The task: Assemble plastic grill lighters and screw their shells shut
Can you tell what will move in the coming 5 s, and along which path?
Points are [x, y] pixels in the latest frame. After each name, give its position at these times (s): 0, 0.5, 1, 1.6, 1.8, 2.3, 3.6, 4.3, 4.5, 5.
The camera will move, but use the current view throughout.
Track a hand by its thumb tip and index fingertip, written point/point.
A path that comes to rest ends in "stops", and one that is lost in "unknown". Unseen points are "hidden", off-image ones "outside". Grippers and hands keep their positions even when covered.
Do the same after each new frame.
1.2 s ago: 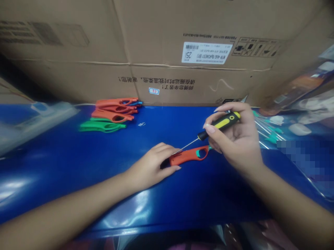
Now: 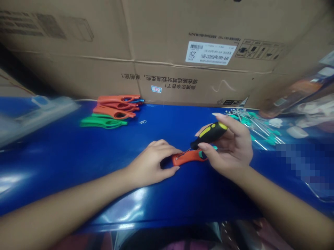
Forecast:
black and yellow screwdriver: [205, 137] [201, 141] [196, 135] [186, 136] [193, 143] [190, 139] [192, 136] [193, 141] [203, 149] [192, 145]
assembled orange grill lighter: [191, 156] [190, 157] [190, 157] [189, 157] [185, 159] [189, 158] [190, 158] [191, 157] [185, 159] [190, 158]
right hand: [196, 147]/[216, 117] [193, 151]/[211, 122] [188, 146]/[195, 117] [184, 144]/[182, 120] [182, 146]/[181, 126] [194, 141]/[180, 118] [194, 141]/[186, 110] [202, 143]/[184, 121] [193, 151]/[186, 131] [198, 149]/[182, 125]

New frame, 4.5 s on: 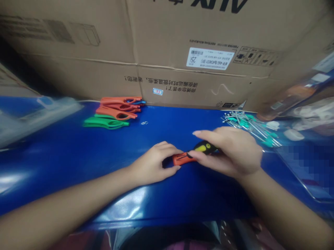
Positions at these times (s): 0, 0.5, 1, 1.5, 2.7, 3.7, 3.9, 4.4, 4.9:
black and yellow screwdriver: [202, 148] [193, 144] [197, 144] [199, 144] [195, 142] [195, 142] [199, 146] [194, 144] [204, 148]
right hand: [193, 150]/[187, 132] [198, 148]/[183, 126] [190, 150]/[186, 130] [192, 147]/[187, 128] [193, 148]/[186, 122] [194, 147]/[185, 127] [193, 151]/[186, 128] [193, 154]/[180, 129] [192, 151]/[188, 137]

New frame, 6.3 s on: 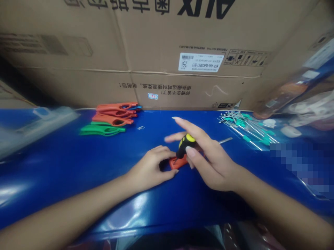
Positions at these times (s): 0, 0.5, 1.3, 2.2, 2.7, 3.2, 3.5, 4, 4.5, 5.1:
black and yellow screwdriver: [185, 144] [215, 124] [238, 139] [240, 138] [238, 137] stops
assembled orange grill lighter: [180, 162] [184, 152] [178, 114] [176, 111] stops
orange lighter shell half with slot: hidden hidden hidden hidden hidden hidden hidden [159, 140] [163, 156] [167, 146]
orange lighter shell half: hidden hidden hidden hidden hidden hidden hidden [159, 143] [163, 160] [167, 149]
left hand: [176, 170]/[180, 161] [167, 159]/[174, 150] [167, 118]/[169, 117] [164, 113]/[166, 111] [142, 122]/[142, 119] [126, 127]/[128, 120] [125, 125]/[128, 118] [157, 147]/[162, 137] [168, 167]/[172, 150] [161, 153]/[162, 142]
right hand: [185, 153]/[172, 126] [206, 120]/[214, 115] [231, 136]/[228, 130] [231, 133]/[227, 131] [213, 125]/[212, 121] [187, 143]/[184, 142] [187, 144]/[184, 143] [178, 151]/[172, 140] [179, 156]/[170, 155] [187, 150]/[183, 149]

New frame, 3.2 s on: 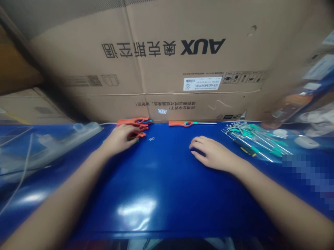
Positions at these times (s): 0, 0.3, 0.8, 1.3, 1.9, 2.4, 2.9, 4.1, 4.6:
orange lighter shell half with slot: hidden hidden [168, 149] [172, 164] [175, 155] [176, 157] [184, 171] [181, 169] [182, 170]
orange lighter shell half: hidden hidden [168, 152] [172, 168] [175, 158] [176, 160] [179, 154] stops
left hand: [140, 138]/[142, 132] [140, 136]/[142, 131] [167, 155]/[171, 147] [176, 174]/[180, 159] [170, 161]/[171, 152] [172, 162]/[172, 155] [172, 159]/[173, 152] [170, 165]/[175, 161] [171, 168]/[175, 160]
right hand: [193, 152]/[191, 152] [194, 153]/[191, 153] [185, 160]/[179, 149] [186, 165]/[178, 164] [194, 160]/[190, 158] [189, 163]/[192, 161] [196, 158]/[200, 164] [192, 163]/[189, 163] [191, 162]/[189, 163]

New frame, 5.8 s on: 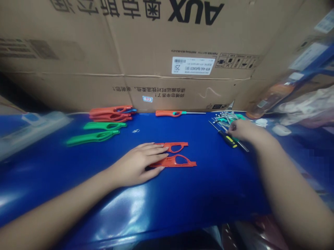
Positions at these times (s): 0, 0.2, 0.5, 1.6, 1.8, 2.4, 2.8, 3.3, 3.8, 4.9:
orange lighter shell half with slot: [172, 162] [169, 157] [168, 156] stops
orange lighter shell half: [169, 147] [166, 144] [166, 143] [162, 142] stops
metal lighter nozzle with wires: [230, 128] [227, 121] [220, 124] [183, 141] [183, 145] [183, 157] [184, 154] stops
left hand: [161, 168]/[171, 157] [159, 165]/[168, 154] [159, 164]/[168, 153] [159, 159]/[160, 156] [158, 157]/[157, 156] [158, 154]/[160, 153] [159, 156]/[164, 152] [158, 152]/[163, 148] [161, 155]/[166, 152] [162, 154]/[166, 152]

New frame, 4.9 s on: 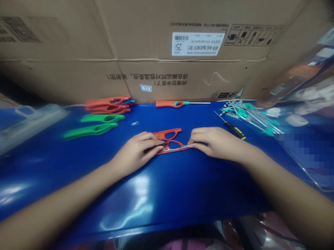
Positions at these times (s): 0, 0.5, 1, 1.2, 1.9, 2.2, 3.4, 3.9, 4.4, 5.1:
left hand: [162, 148]/[167, 145] [162, 149]/[167, 147] [162, 150]/[167, 148] [163, 150]/[168, 148] [166, 148]/[170, 148] [164, 150]/[168, 150] [164, 152]/[169, 151] [164, 149]/[168, 146] [165, 151]/[169, 150] [164, 156]/[170, 151]

